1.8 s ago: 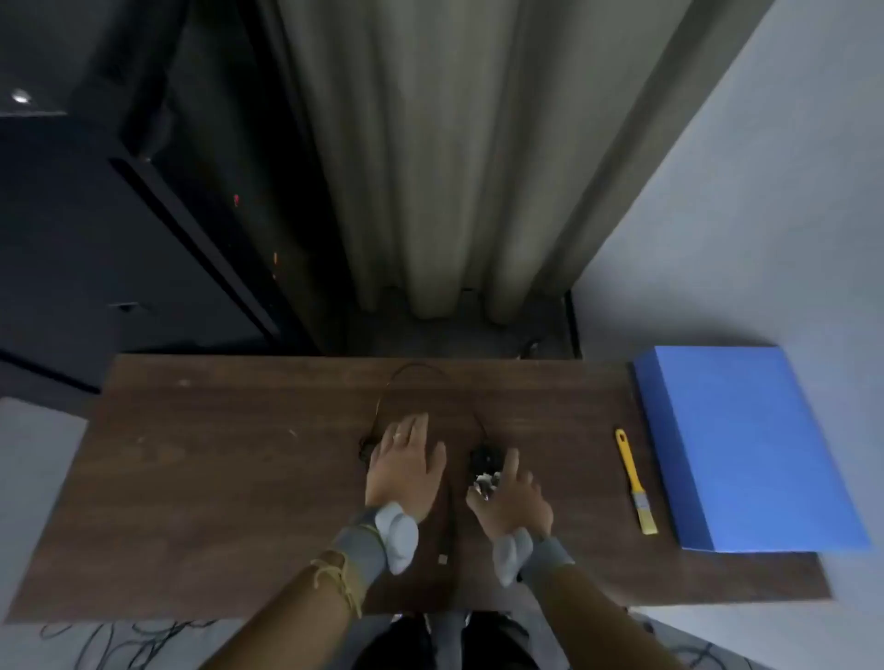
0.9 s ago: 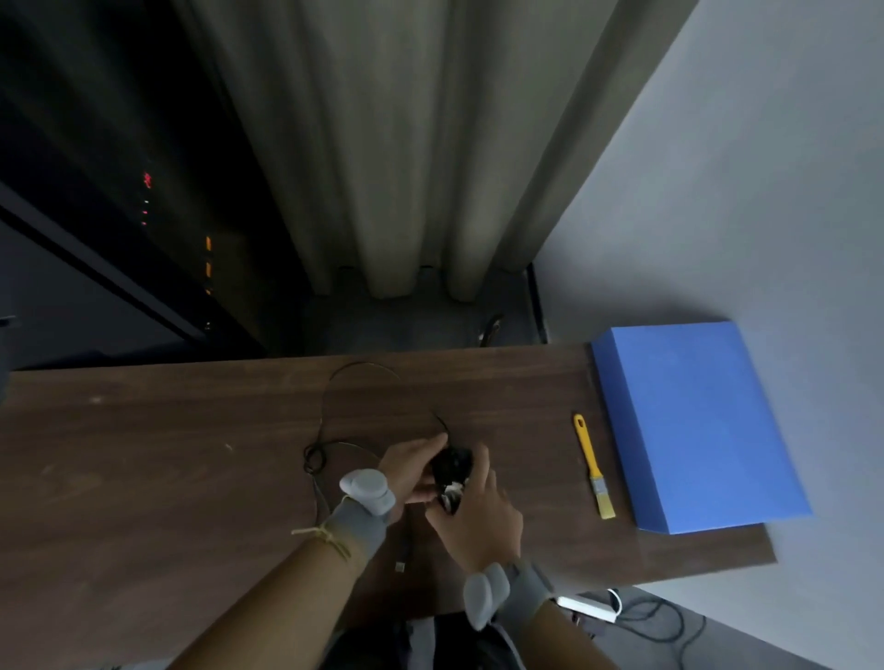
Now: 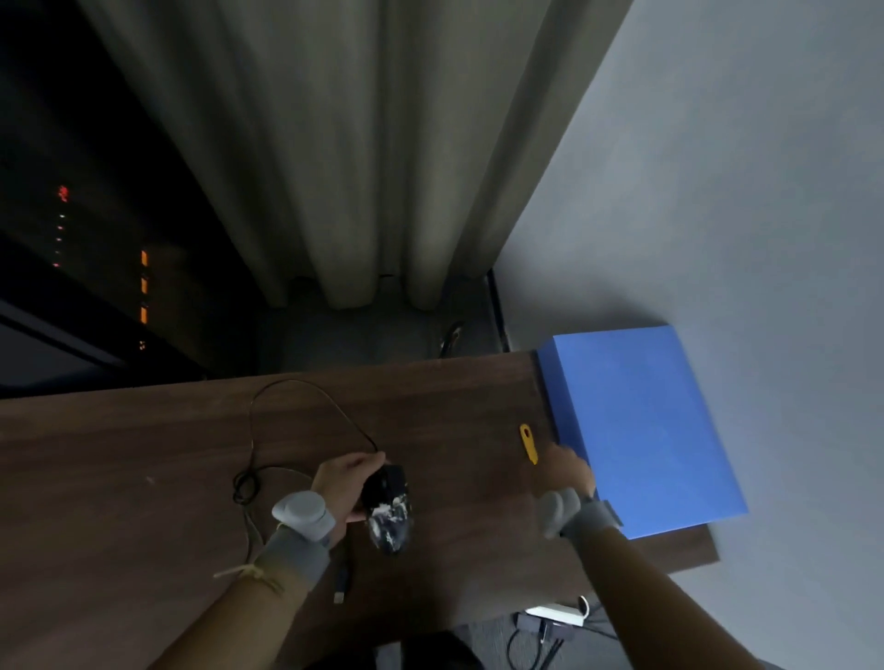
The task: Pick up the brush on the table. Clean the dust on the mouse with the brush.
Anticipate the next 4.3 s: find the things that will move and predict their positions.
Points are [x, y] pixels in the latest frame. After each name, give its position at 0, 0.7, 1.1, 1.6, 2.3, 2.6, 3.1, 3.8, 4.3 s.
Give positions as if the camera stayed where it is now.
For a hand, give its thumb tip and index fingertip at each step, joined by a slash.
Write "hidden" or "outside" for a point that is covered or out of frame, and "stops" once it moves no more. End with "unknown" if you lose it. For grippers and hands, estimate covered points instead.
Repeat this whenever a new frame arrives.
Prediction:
yellow-handled paintbrush: [540, 471] [471, 464] [431, 478] [450, 487] [444, 502] [443, 484] [436, 513] [437, 513] [441, 537]
right hand: [530, 465]/[539, 460] [472, 469]/[463, 474] [430, 482]/[418, 481] [450, 489]/[435, 492] [448, 501]/[432, 509] [443, 482]/[429, 489] [432, 507]/[422, 512] [434, 502]/[424, 516] [437, 526]/[426, 533]

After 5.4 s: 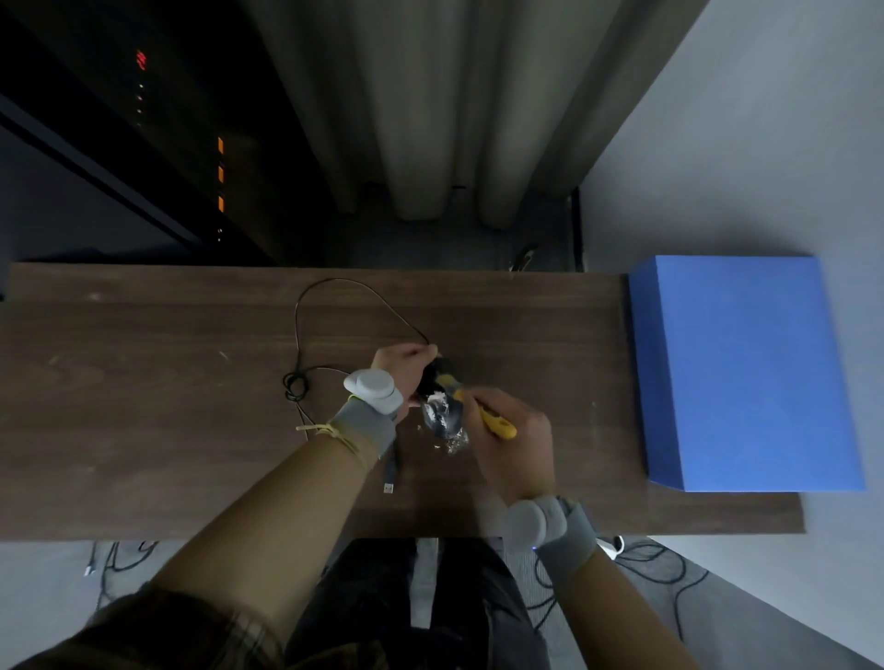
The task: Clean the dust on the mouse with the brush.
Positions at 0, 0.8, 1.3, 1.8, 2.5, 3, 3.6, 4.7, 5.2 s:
black wired computer mouse: [439, 398] [438, 394] [440, 392] [441, 388] [435, 392] [432, 393] [437, 391] [435, 391] [414, 396]
yellow-handled paintbrush: [477, 406] [474, 408] [476, 442] [477, 457] [454, 415] [458, 428] [454, 430] [504, 406] [549, 439]
left hand: [436, 347]/[440, 356] [431, 346]/[437, 354] [430, 346]/[433, 350] [427, 343]/[432, 348] [424, 339]/[427, 353] [417, 343]/[421, 354] [424, 343]/[427, 358] [430, 343]/[435, 349] [409, 343]/[415, 351]
right hand: [473, 399]/[463, 400] [469, 402]/[461, 404] [473, 434]/[463, 432] [476, 451]/[467, 440] [452, 406]/[447, 422] [455, 417]/[446, 424] [450, 425]/[444, 415] [499, 398]/[487, 395] [536, 424]/[551, 457]

